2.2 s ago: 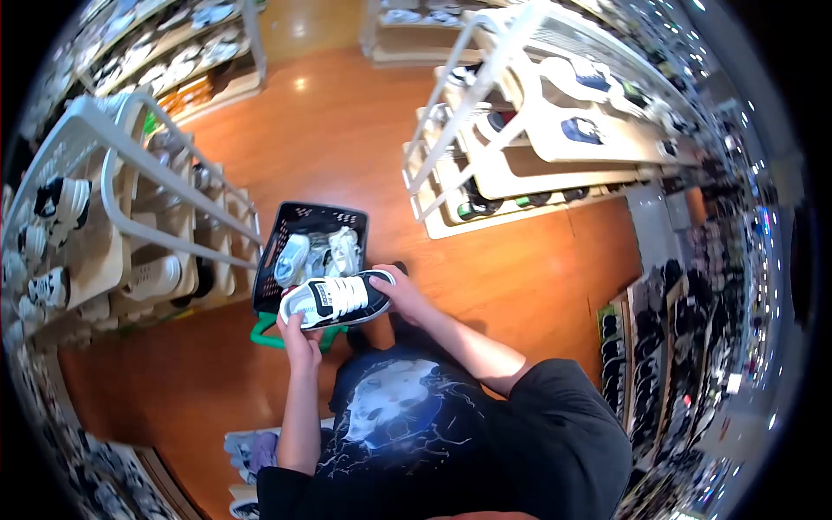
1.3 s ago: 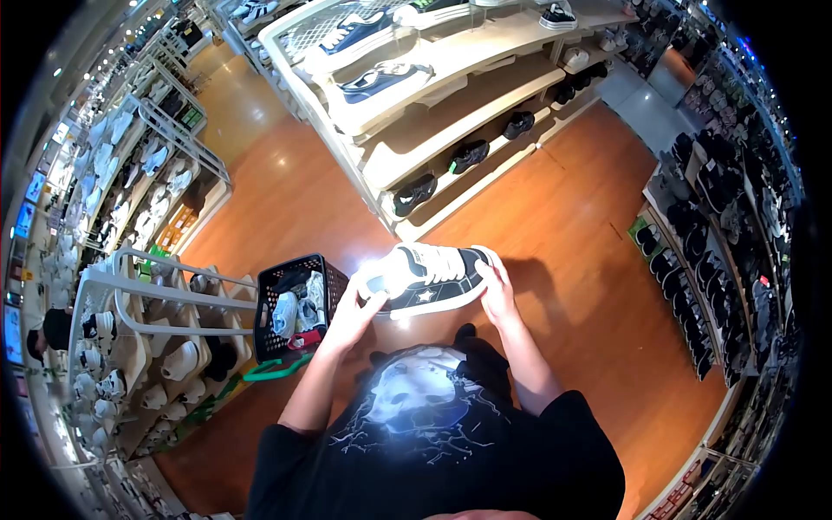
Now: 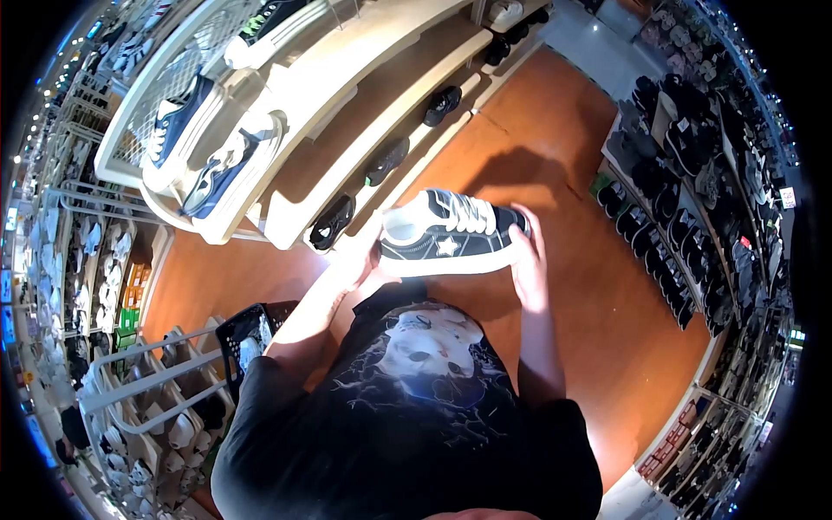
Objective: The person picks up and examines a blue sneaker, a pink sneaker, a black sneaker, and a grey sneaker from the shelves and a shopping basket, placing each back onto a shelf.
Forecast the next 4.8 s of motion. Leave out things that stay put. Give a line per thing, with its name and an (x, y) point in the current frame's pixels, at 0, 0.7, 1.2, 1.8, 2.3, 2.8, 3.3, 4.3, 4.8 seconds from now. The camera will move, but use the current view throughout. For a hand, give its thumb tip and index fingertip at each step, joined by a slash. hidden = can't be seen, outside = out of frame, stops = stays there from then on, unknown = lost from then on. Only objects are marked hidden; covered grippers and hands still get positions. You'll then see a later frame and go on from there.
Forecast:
black canvas sneaker with white star and laces: (452, 235) (450, 141) (549, 117) (574, 117) (519, 106) (432, 76) (416, 81) stops
left hand: (377, 214)/(401, 209) (369, 128)/(401, 133) (505, 101)/(497, 111) (547, 114)/(525, 108) (485, 118)/(465, 111) (408, 93)/(403, 101) (383, 102)/(379, 110) (387, 98)/(383, 108) (395, 96)/(387, 108)
right hand: (514, 227)/(515, 208) (501, 129)/(494, 124) (574, 118)/(568, 108) (592, 116)/(585, 103) (543, 103)/(539, 89) (447, 63)/(450, 62) (424, 66)/(430, 67) (432, 64)/(435, 73) (430, 69)/(438, 72)

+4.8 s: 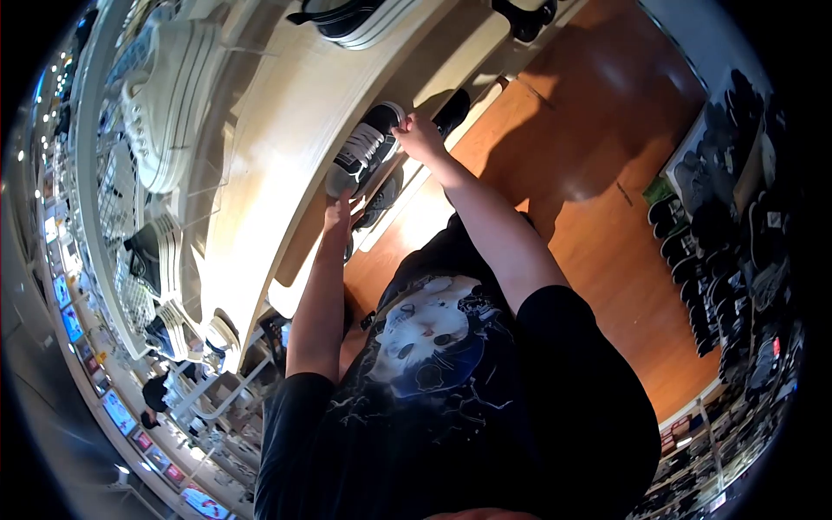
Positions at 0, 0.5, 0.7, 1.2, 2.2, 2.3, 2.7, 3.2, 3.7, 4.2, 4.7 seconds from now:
left hand: (347, 186)/(346, 188) (390, 284)/(392, 282) (423, 321)/(423, 320) (440, 366)/(440, 367) (424, 416)/(427, 416) (410, 413)/(416, 414) (365, 423)/(374, 422) (325, 408)/(328, 404) (306, 407)/(308, 404) (290, 384)/(293, 382) (275, 366)/(279, 363)
right hand: (391, 129)/(406, 129) (557, 211)/(566, 217) (591, 235)/(597, 246) (506, 257)/(507, 252) (373, 360)/(383, 354) (371, 343)/(384, 337) (322, 328)/(332, 322) (320, 323)/(323, 323) (302, 346)/(308, 342) (295, 361)/(300, 358) (277, 329)/(277, 322)

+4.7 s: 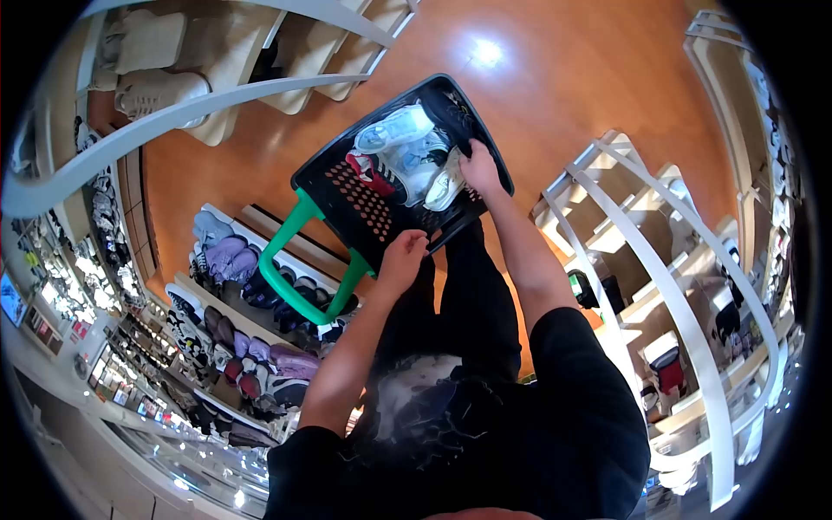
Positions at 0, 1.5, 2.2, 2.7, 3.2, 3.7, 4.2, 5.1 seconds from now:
black knit sneaker with yellow tag: (450, 122) (372, 367) (461, 416) (482, 429) (499, 447) (522, 458) (555, 455) (565, 468)
left hand: (423, 240)/(425, 236) (299, 399)/(338, 402) (397, 467)/(425, 460) (451, 478)/(469, 462) (481, 485)/(495, 479) (522, 485)/(533, 476) (557, 470)/(574, 458) (572, 479)/(583, 474)
right hand: (462, 156)/(471, 143) (409, 452)/(398, 426) (505, 459)/(495, 455) (515, 465)/(515, 460) (516, 473)/(516, 473) (523, 484)/(523, 482) (554, 487)/(555, 487) (555, 488)/(558, 488)

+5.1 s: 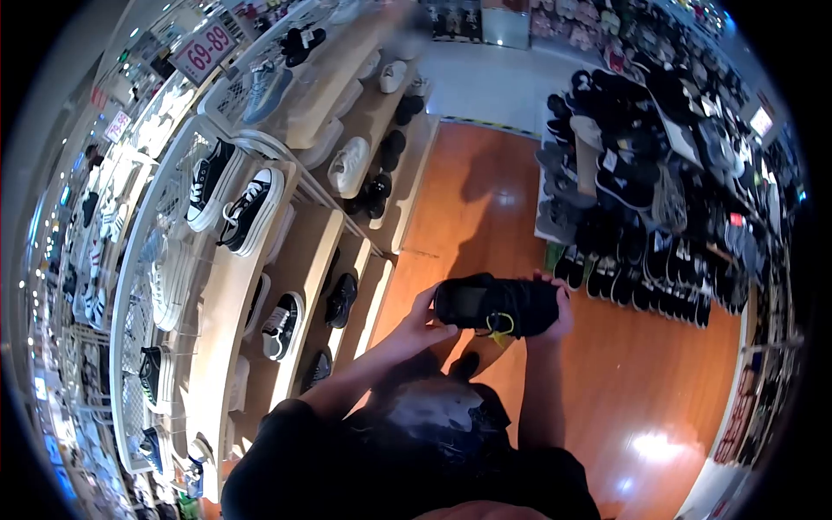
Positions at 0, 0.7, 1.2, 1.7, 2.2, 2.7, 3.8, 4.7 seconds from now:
black knit sneaker with yellow tag: (497, 305) (453, 133) (383, 99) (352, 62) (364, 53) (361, 58) (342, 63) (346, 65)
left hand: (452, 326)/(443, 284) (421, 143)/(405, 117) (372, 109)/(347, 98) (354, 69)/(333, 63) (376, 57)/(355, 57) (345, 51)/(348, 58) (343, 71)/(322, 74) (344, 70)/(323, 74)
right hand: (559, 289)/(553, 283) (487, 107)/(483, 109) (402, 71)/(401, 72) (366, 44)/(365, 42) (359, 35)/(353, 36) (366, 36)/(357, 40) (358, 44)/(350, 44) (360, 49)/(351, 43)

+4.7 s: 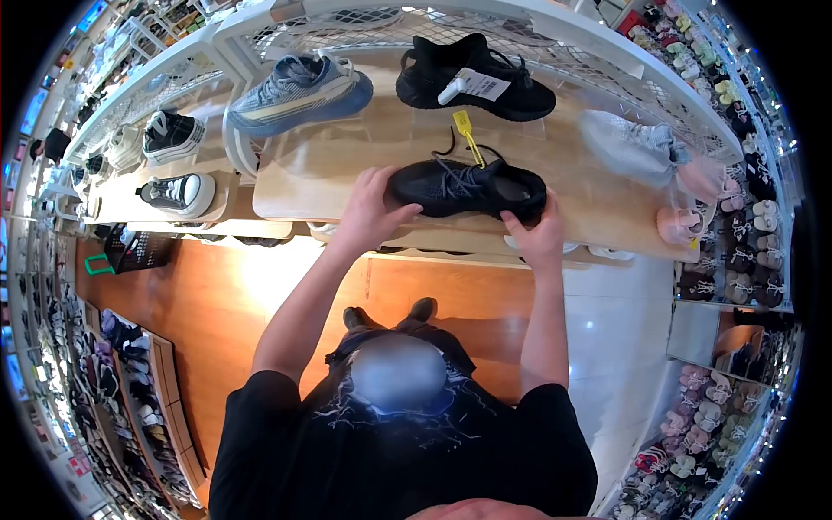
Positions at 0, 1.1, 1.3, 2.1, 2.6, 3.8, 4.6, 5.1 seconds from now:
left hand: (413, 209)/(397, 167) (296, 293)/(291, 276) (272, 310)/(270, 298) (257, 405)/(262, 405) (185, 392)/(189, 392) (128, 341)/(127, 345) (94, 297)/(94, 298) (88, 276)/(89, 283)
right hand: (505, 213)/(530, 185) (427, 167)/(456, 158) (353, 223)/(366, 224) (274, 296)/(280, 292) (202, 292)/(202, 290) (123, 280)/(122, 278) (111, 261)/(113, 259) (109, 264)/(110, 264)

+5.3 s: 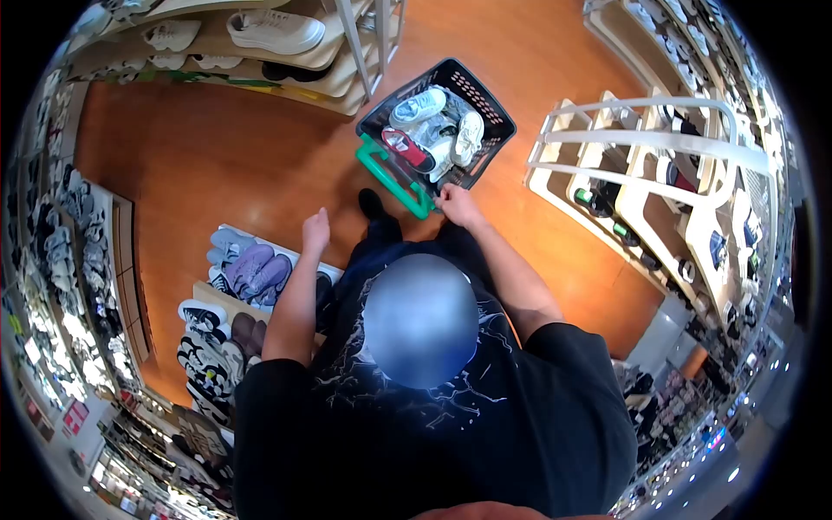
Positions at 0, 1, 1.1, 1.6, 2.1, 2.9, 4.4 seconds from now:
white canvas sneaker: (468, 138) (468, 138) (468, 138) (471, 133) (473, 128) (497, 136) (465, 228)
left hand: (324, 209)/(327, 227) (425, 163)/(422, 162) (442, 160)/(439, 158) (468, 154)/(462, 147) (476, 130)/(468, 132) (458, 138)/(457, 128) (397, 285)/(412, 248)
right hand: (436, 202)/(446, 205) (453, 185)/(462, 192) (455, 174)/(462, 181) (498, 152)/(498, 159) (509, 154)/(505, 159) (556, 109)/(533, 96) (544, 229)/(513, 207)

